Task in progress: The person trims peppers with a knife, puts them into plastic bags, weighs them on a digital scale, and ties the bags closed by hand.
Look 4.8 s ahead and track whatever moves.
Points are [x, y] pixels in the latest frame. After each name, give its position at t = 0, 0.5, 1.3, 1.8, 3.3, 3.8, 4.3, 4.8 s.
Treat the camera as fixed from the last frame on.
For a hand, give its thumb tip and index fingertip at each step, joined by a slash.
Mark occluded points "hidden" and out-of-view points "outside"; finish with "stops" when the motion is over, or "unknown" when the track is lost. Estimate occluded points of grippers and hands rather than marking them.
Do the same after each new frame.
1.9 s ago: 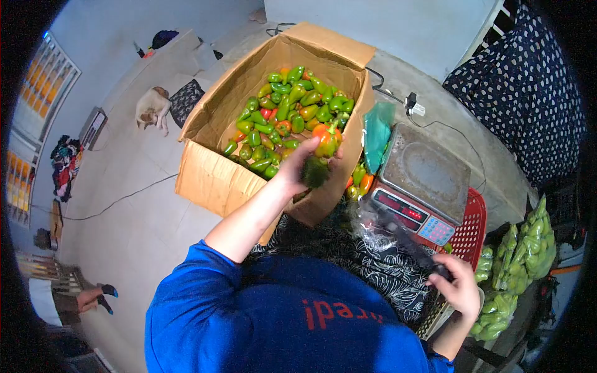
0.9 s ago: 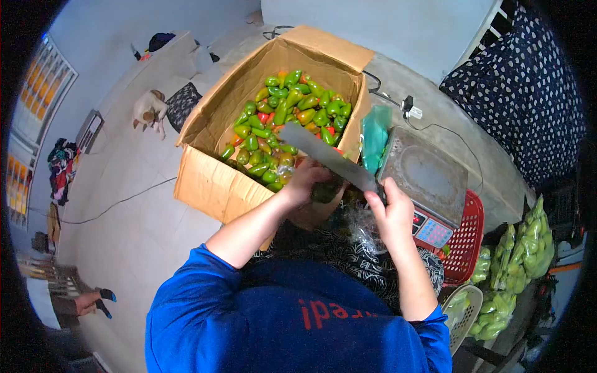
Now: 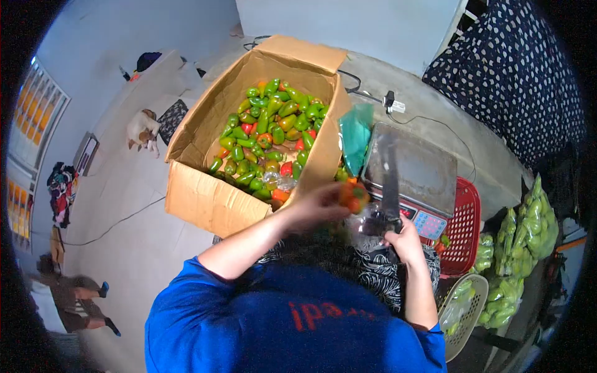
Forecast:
large knife with black handle: [390, 186] [468, 141] [509, 161] [428, 224] [469, 199] [459, 212] hidden hidden
clear plastic bag: [368, 229] [412, 189] [431, 176] [431, 176] [341, 217] stops
handful of orange-green peppers: [353, 196] [386, 203] hidden hidden hidden hidden hidden hidden
plump green pepper: [326, 227] [337, 178] [287, 152] [279, 143] hidden hidden hidden hidden
left hand: [351, 208]/[359, 192] [366, 160]/[369, 148] [278, 124]/[288, 126] [266, 126]/[280, 128] [350, 209]/[349, 200] [344, 206]/[349, 196] stops
right hand: [386, 235]/[382, 215] [444, 189]/[444, 172] [481, 197]/[495, 181] [427, 233]/[432, 225] [459, 222]/[478, 214] [435, 235]/[445, 230] [434, 240]/[442, 235] [432, 239]/[436, 238]

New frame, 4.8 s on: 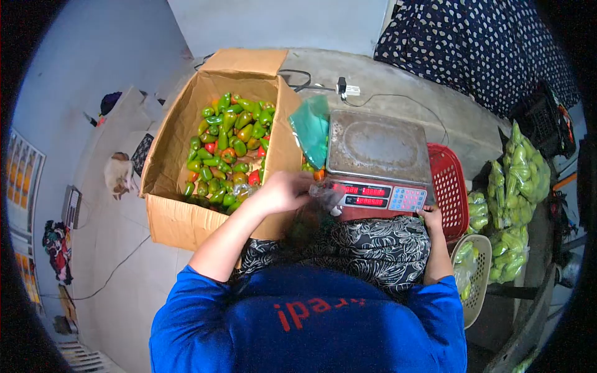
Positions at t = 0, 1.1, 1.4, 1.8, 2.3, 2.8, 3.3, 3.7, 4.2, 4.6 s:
left hand: [305, 199]/[310, 188] [307, 199]/[311, 189] [305, 198]/[308, 188] [304, 198]/[308, 185] [305, 205]/[304, 198] [309, 203]/[306, 191] stops
right hand: [418, 211]/[421, 209] [407, 206]/[421, 203] stops

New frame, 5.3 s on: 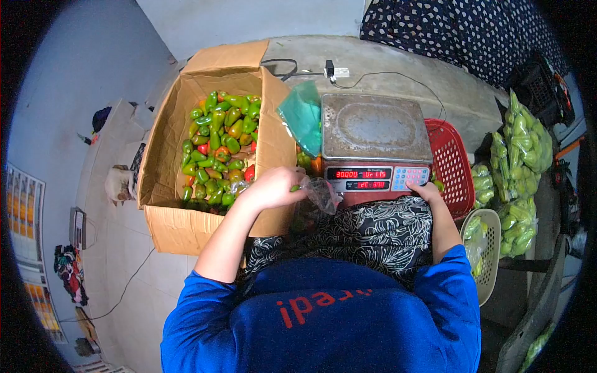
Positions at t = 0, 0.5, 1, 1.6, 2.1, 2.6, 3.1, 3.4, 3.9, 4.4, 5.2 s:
clear plastic bag: [314, 201] [314, 202] [315, 202] [314, 202] [315, 201] [316, 200] [331, 176] [378, 120] [378, 129] stops
plump green pepper: [294, 188] [294, 188] [294, 188] [294, 189] [295, 187] [295, 187] [324, 162] [361, 103] [299, 141] [276, 132] [346, 143]
left hand: [306, 194]/[301, 185] [304, 193]/[301, 186] [305, 192]/[301, 186] [306, 193]/[301, 186] [304, 192]/[300, 186] [306, 192]/[301, 188] [344, 140]/[333, 145] [366, 77]/[365, 85] [312, 120]/[304, 101] [273, 106]/[275, 100] [349, 131]/[341, 117]

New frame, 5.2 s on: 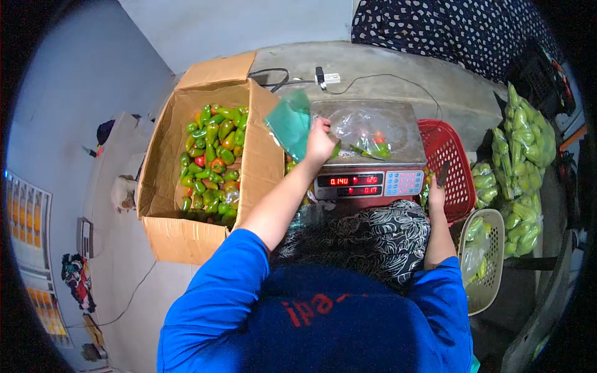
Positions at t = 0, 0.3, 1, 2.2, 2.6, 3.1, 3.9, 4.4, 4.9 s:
large knife with black handle: [443, 174] [441, 171] [442, 174] [443, 178] [443, 179] [440, 179] [440, 172] [490, 146] hidden
small olive-green pepper: hidden hidden hidden hidden hidden hidden [314, 142] [330, 145] [330, 145]
left hand: [337, 138]/[329, 124] [323, 119]/[315, 117] [294, 106]/[292, 108] [199, 189]/[195, 184] [209, 175]/[205, 175] [214, 185]/[219, 176] [310, 153]/[301, 138] [289, 107]/[277, 92] [292, 116]/[290, 111]
right hand: [432, 175]/[432, 185] [431, 172]/[429, 182] [430, 174]/[429, 184] [433, 178]/[430, 189] [435, 178]/[430, 190] [432, 178]/[427, 190] [431, 176]/[429, 184] [459, 167]/[463, 163] [361, 221]/[352, 218]

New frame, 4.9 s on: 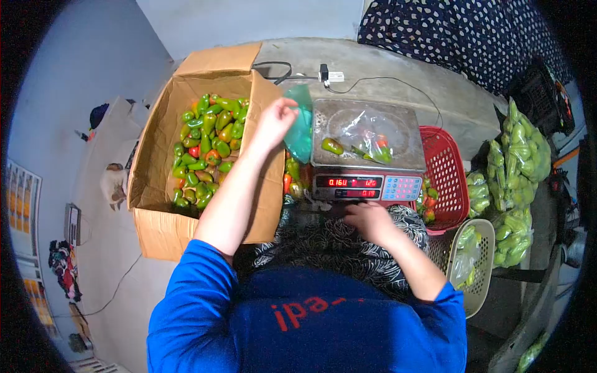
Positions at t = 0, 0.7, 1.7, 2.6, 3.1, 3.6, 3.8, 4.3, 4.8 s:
clear plastic bag: [368, 138] [362, 137] [389, 353] [390, 357] [400, 302] [401, 327] [402, 315] [411, 315] [438, 320]
small olive-green pepper: [332, 146] [329, 139] outside hidden hidden hidden hidden hidden hidden
left hand: [296, 113]/[294, 108] [325, 149]/[320, 133] outside/[383, 347] [354, 313]/[383, 261] [382, 293]/[381, 285] [372, 353]/[393, 338] [373, 330]/[383, 302] [414, 350]/[424, 334] outside
right hand: [358, 225]/[350, 221] [374, 150]/[369, 134] outside outside outside outside outside outside/[407, 306] [348, 351]/[332, 317]

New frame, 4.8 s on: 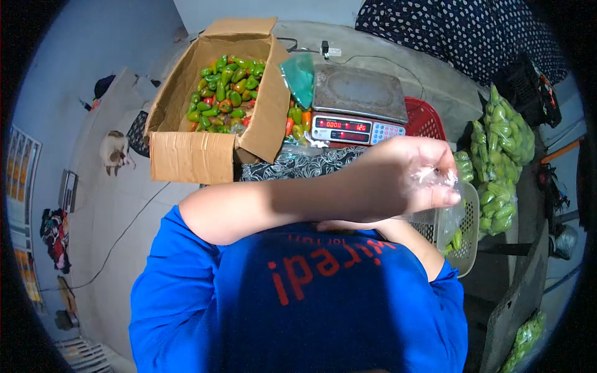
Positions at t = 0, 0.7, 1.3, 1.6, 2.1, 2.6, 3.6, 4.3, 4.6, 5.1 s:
clear plastic bag: [429, 186] [374, 185] [376, 199] [371, 164] [360, 188] [364, 170] [315, 198] [334, 209] [345, 220] [348, 205]
left hand: [452, 210]/[444, 192] [447, 122]/[442, 96] [326, 163]/[351, 171] [345, 183]/[335, 124] [344, 182]/[353, 160] [339, 178]/[340, 139] [319, 163]/[342, 164] [336, 200]/[348, 181] [327, 206]/[330, 199] [329, 181]/[320, 174]
right hand: [351, 242]/[333, 213] [329, 178]/[312, 181] [349, 176]/[331, 141] [381, 146]/[357, 129] [376, 147]/[359, 126] [381, 147]/[363, 125] [316, 203]/[309, 197] [336, 194]/[330, 201] [346, 205]/[340, 212] [360, 183]/[340, 172]

